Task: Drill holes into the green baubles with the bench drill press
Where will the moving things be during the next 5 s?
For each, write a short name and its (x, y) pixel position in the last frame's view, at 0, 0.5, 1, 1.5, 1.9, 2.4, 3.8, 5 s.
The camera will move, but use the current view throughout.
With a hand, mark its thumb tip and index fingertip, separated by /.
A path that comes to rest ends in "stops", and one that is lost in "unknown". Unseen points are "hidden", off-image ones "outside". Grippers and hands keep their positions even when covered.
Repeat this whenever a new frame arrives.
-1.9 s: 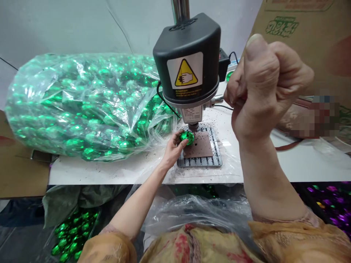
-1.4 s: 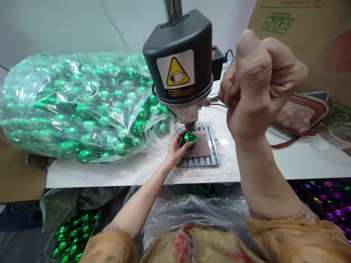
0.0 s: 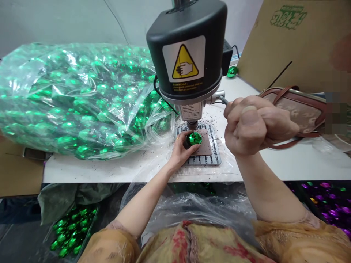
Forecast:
shiny green bauble: (195, 139) (194, 139) (198, 164) hidden hidden hidden hidden hidden
metal drill press lever: (227, 103) (227, 105) (232, 97) (230, 96) (230, 96) (231, 95) (224, 92) (223, 90)
left hand: (200, 144)/(193, 131) (200, 144)/(193, 131) (209, 168)/(199, 156) (162, 126)/(166, 120) (167, 121)/(165, 123) (166, 123)/(168, 111) (169, 118)/(175, 117) (151, 105)/(158, 103)
right hand: (241, 114)/(251, 132) (231, 127)/(241, 140) unknown

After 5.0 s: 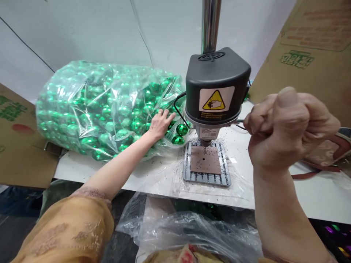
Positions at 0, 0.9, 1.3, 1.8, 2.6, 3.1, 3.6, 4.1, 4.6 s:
shiny green bauble: (178, 141) (181, 146) (183, 148) (191, 152) (201, 151) (207, 155) stops
metal drill press lever: (245, 121) (245, 123) (245, 123) (248, 125) (251, 127) (253, 125) (246, 128) stops
left hand: (167, 119)/(174, 117) (185, 150)/(184, 142) (186, 146)/(183, 139) (188, 145)/(189, 142) (205, 155)/(201, 143) (211, 162)/(207, 148) (210, 163)/(204, 149) stops
right hand: (283, 91)/(266, 128) (283, 92)/(269, 132) (284, 94)/(271, 130) (287, 96)/(264, 129) (292, 101)/(272, 130) (313, 81)/(274, 121) (271, 126)/(268, 152) (263, 139)/(266, 159) (259, 132)/(267, 157)

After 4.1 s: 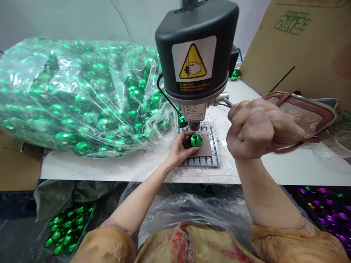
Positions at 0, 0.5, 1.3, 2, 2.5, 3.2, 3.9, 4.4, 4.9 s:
shiny green bauble: (183, 120) (183, 120) (182, 120) (177, 132) (184, 138) (193, 138) (199, 140) stops
metal drill press lever: (230, 104) (232, 104) (232, 96) (237, 96) (238, 97) (241, 97) (244, 91) (233, 102) (230, 105)
left hand: (200, 147)/(194, 134) (199, 147)/(193, 133) (178, 127)/(181, 122) (171, 127)/(175, 124) (189, 144)/(182, 131) (194, 144)/(189, 131) (202, 146)/(196, 131) (202, 147)/(193, 134) (201, 147)/(192, 134)
right hand: (250, 113)/(253, 136) (246, 105)/(253, 134) unknown

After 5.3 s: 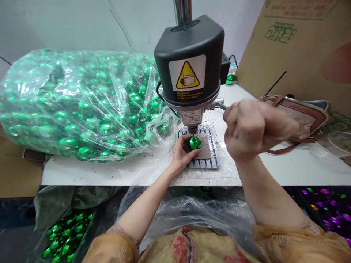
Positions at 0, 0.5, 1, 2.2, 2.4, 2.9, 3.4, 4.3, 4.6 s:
shiny green bauble: (195, 143) (203, 196) hidden hidden hidden hidden hidden hidden hidden
shiny green bauble: hidden hidden hidden (188, 140) (191, 141) (195, 143) stops
metal drill press lever: (225, 107) (226, 101) (227, 102) (228, 103) (230, 102) (231, 101) (225, 108) (224, 113) (229, 106)
left hand: (200, 149)/(192, 138) (212, 218)/(211, 198) (159, 121)/(164, 119) (190, 140)/(183, 135) (193, 143)/(186, 135) (201, 149)/(193, 137) stops
right hand: (240, 105)/(247, 135) (253, 35)/(246, 95) (254, 42)/(248, 96) (255, 47)/(249, 99) (257, 44)/(254, 99) (255, 45)/(256, 98) (244, 107)/(248, 131) (227, 133)/(242, 146) (246, 70)/(245, 114)

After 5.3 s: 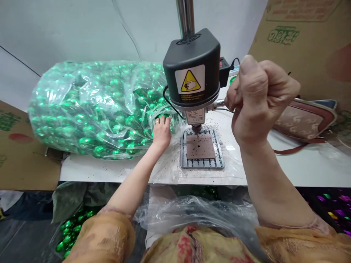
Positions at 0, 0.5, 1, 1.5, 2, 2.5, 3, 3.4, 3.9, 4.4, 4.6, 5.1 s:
shiny green bauble: hidden (194, 129) (212, 122) (212, 122) hidden hidden hidden hidden hidden hidden hidden hidden
shiny green bauble: hidden hidden hidden hidden hidden (173, 126) (184, 133) (193, 139) (197, 141) stops
metal drill press lever: (226, 104) (229, 102) (228, 102) (231, 100) (232, 98) (232, 97) (228, 104) (228, 102) (228, 103) (227, 104) (227, 104) (225, 107)
left hand: (166, 126)/(172, 120) (172, 130)/(174, 121) (175, 130)/(180, 129) (233, 202)/(229, 203) (163, 115)/(165, 109) (172, 118)/(175, 118) unknown
right hand: (244, 59)/(242, 103) (244, 63)/(243, 103) (242, 63)/(244, 102) (246, 63)/(244, 106) (248, 62)/(237, 106) (246, 65)/(241, 107) (247, 65)/(243, 106) (246, 66)/(246, 106) (249, 64)/(247, 106) (244, 65)/(249, 105) (245, 66)/(249, 107) (239, 108)/(247, 130)

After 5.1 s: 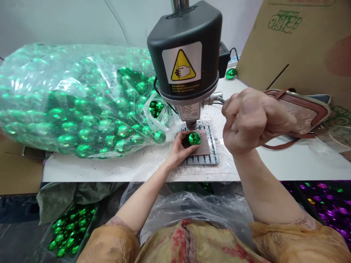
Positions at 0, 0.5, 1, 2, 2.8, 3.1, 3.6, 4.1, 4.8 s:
shiny green bauble: (194, 139) (195, 139) (206, 196) hidden hidden hidden hidden hidden hidden
shiny green bauble: hidden hidden hidden (155, 110) (183, 131) (188, 134) (191, 136) (193, 138) (194, 140)
metal drill press lever: (224, 102) (222, 99) (220, 96) (225, 94) (224, 96) (225, 95) (226, 96) (227, 95) (226, 98)
left hand: (200, 145)/(192, 133) (199, 145)/(191, 133) (208, 201)/(210, 184) (158, 113)/(159, 106) (186, 134)/(180, 126) (190, 137)/(183, 129) (193, 142)/(188, 130) (195, 143)/(189, 132) (197, 147)/(191, 133)
right hand: (242, 103)/(247, 128) (246, 81)/(247, 118) unknown

